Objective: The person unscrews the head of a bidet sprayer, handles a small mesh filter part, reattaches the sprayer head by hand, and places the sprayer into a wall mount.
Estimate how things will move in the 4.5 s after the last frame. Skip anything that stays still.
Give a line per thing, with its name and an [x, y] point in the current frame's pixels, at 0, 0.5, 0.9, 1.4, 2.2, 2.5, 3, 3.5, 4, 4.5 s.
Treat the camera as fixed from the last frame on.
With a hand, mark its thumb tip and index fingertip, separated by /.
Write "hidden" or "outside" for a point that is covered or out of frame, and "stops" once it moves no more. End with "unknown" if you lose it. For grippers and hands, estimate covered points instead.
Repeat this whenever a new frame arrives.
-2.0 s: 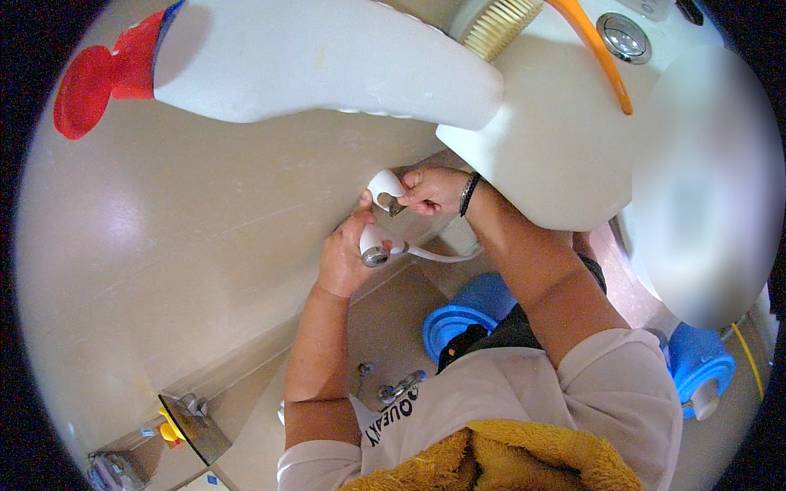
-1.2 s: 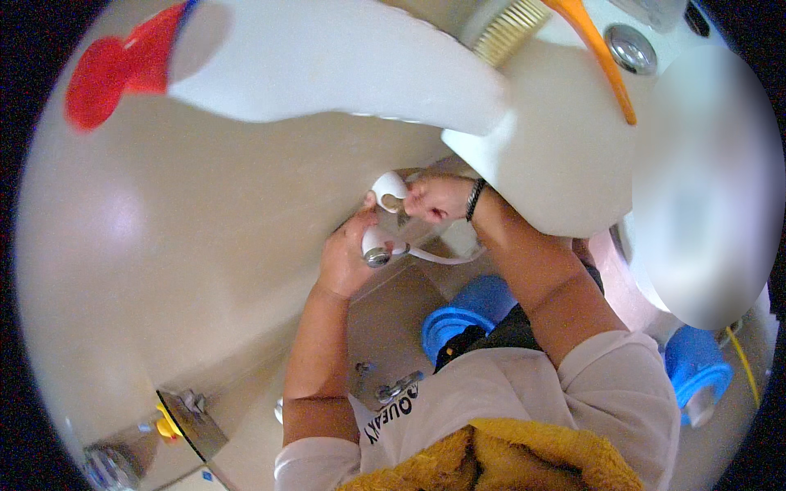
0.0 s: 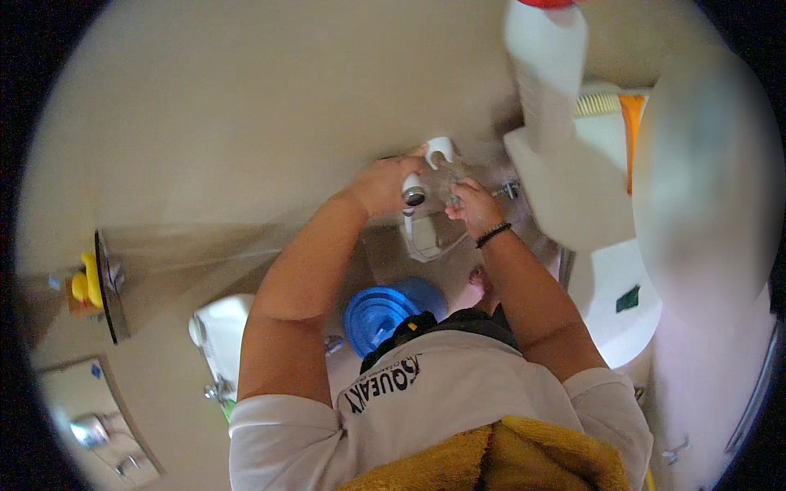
small metal tool: [456, 200] [435, 173] [438, 171] [440, 171] [439, 173] [441, 176] [441, 168] stops
right hand: [453, 190]/[451, 187] [436, 166]/[431, 175] [436, 167]/[430, 175] [437, 169]/[433, 176] [438, 171]/[433, 172] [442, 170]/[435, 173] [439, 170]/[436, 176] [436, 167]/[430, 175] [442, 170]/[445, 176] [444, 171]/[449, 178]

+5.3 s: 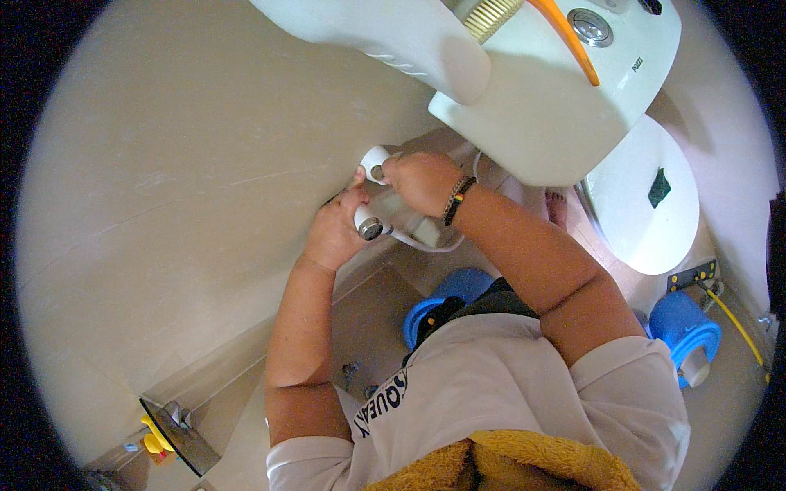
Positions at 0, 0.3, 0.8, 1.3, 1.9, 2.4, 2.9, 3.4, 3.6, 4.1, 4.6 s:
white bidet sprayer with hose: [367, 222] [368, 223] [369, 224] [369, 225] [367, 224] [368, 224] [367, 225] [367, 222] [370, 221] [375, 223] [371, 255]
small metal tool: [384, 174] [389, 173] [388, 175] [385, 176] [383, 174] [383, 175] [386, 174] [388, 176] [394, 163] [366, 163] [366, 147]
left hand: [374, 226]/[363, 202] [376, 222]/[364, 199] [376, 222]/[363, 200] [375, 221]/[363, 202] [376, 221]/[364, 201] [376, 224]/[363, 203] [375, 226]/[364, 180] [374, 222]/[364, 184] [374, 220]/[364, 201] [377, 225]/[366, 206] [376, 253]/[361, 237]
right hand: [389, 180]/[398, 178] [394, 182]/[402, 181] [392, 183]/[402, 183] [391, 184]/[404, 181] [391, 183]/[398, 180] [395, 184]/[398, 182] [393, 180]/[398, 181] [388, 184]/[394, 187] [394, 174]/[399, 166] [377, 162]/[381, 160] [373, 149]/[376, 144]

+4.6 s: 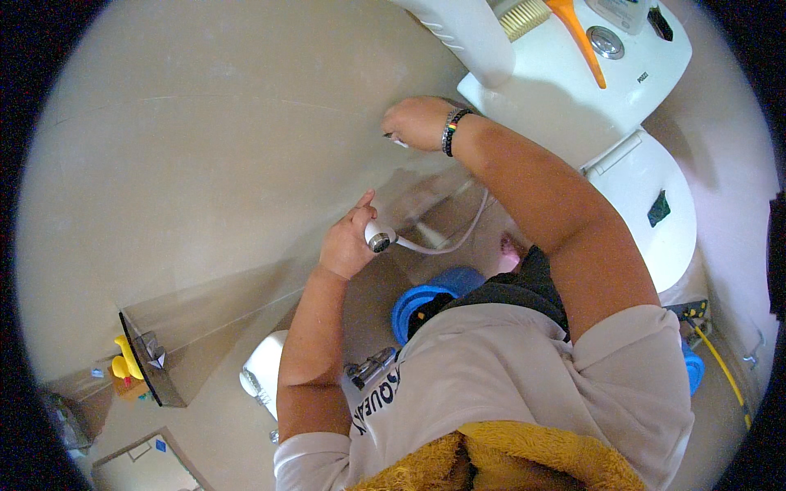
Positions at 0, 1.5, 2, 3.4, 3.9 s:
white bidet sprayer with hose: [378, 236] [385, 214] [387, 214] [381, 209] [383, 206]
small metal tool: [389, 135] hidden hidden [420, 95] [418, 119]
left hand: [383, 234]/[372, 217] [391, 214]/[382, 193] [392, 215]/[383, 194] [390, 209]/[383, 177] [388, 208]/[383, 174]
right hand: [395, 137]/[399, 134] [419, 117]/[416, 116] [413, 116]/[410, 117] [435, 107]/[432, 105] [431, 132]/[426, 130]

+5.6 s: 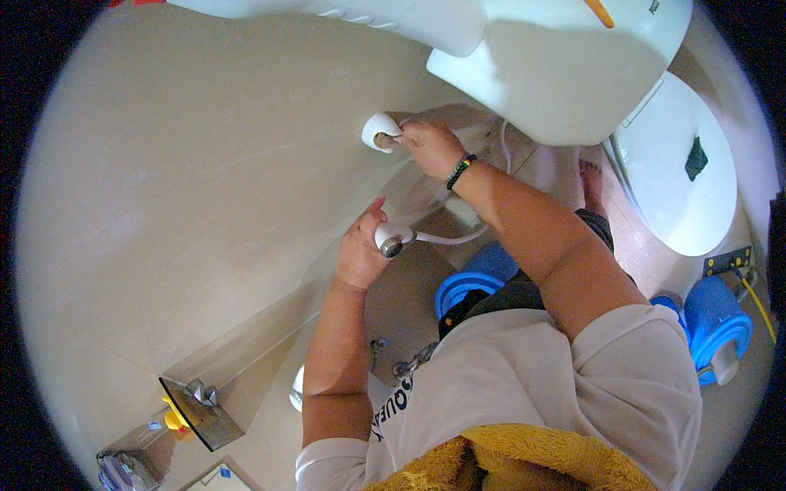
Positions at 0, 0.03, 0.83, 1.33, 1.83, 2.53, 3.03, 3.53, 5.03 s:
small metal tool: [394, 137] [394, 137] [399, 144] [400, 139] [396, 149] [399, 158] [398, 161] [397, 162] [411, 166]
left hand: [400, 236]/[382, 219] [399, 236]/[382, 218] [402, 240]/[384, 209] [398, 238]/[382, 202] [397, 237]/[383, 208] [397, 238]/[380, 221] [397, 237]/[381, 218] [397, 237]/[385, 210] [397, 238]/[381, 210]
right hand: [399, 139]/[406, 141] [398, 140]/[406, 143] [405, 145]/[411, 148] [404, 142]/[407, 143] [402, 154]/[410, 154] [404, 163]/[410, 162] [405, 168]/[414, 167] [399, 162]/[407, 164] [416, 169]/[417, 169]

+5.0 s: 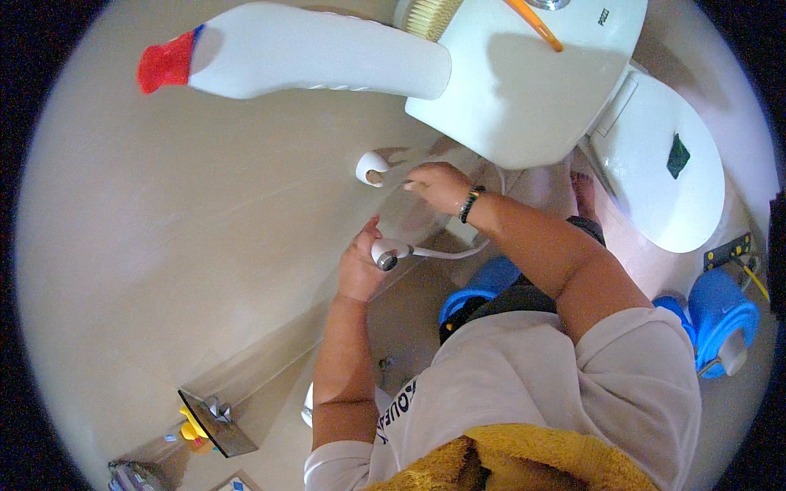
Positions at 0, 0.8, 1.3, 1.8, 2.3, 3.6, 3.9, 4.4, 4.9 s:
white bidet sprayer with hose: [387, 253] [500, 250] [564, 237] [578, 232] [571, 226] hidden [576, 253] stops
small metal tool: [404, 183] [451, 199] [497, 216] [501, 201] [406, 214] [362, 177] stops
left hand: [394, 250]/[378, 225] [486, 259]/[487, 223] [519, 233]/[515, 199] [504, 204]/[503, 218] [406, 214]/[405, 215] [350, 182]/[350, 183] [352, 180]/[353, 180] stops
right hand: [409, 185]/[410, 185] [455, 231]/[446, 225] [492, 213]/[500, 227] [514, 191]/[524, 214] [514, 190]/[496, 198] unknown

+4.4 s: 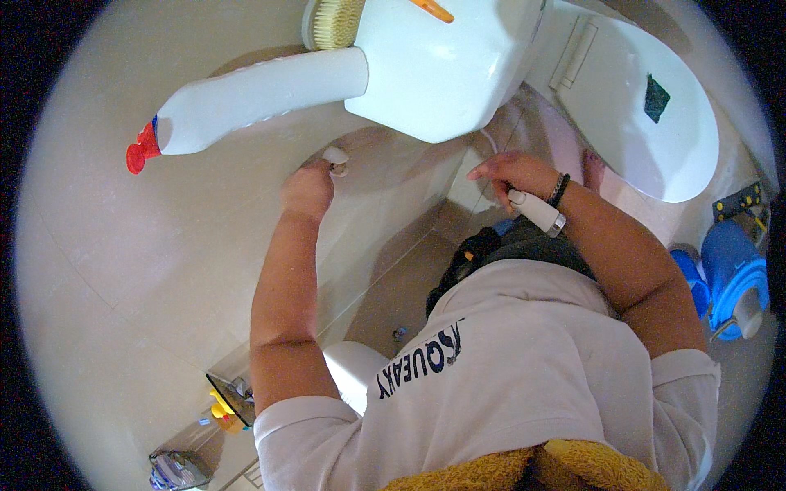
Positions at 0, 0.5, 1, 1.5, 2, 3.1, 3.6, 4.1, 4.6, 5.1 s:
small metal tool: [332, 167] [331, 166] [332, 167] [335, 171] hidden [338, 167] [339, 175] [339, 180] [338, 185] [390, 188]
left hand: [322, 173]/[324, 171] [322, 169]/[325, 169] [322, 171]/[324, 171] [329, 174]/[330, 171] [334, 176]/[331, 175] [330, 172]/[334, 165] [326, 176]/[337, 170] [323, 178]/[333, 170] [330, 189]/[335, 184] [395, 189]/[399, 187]

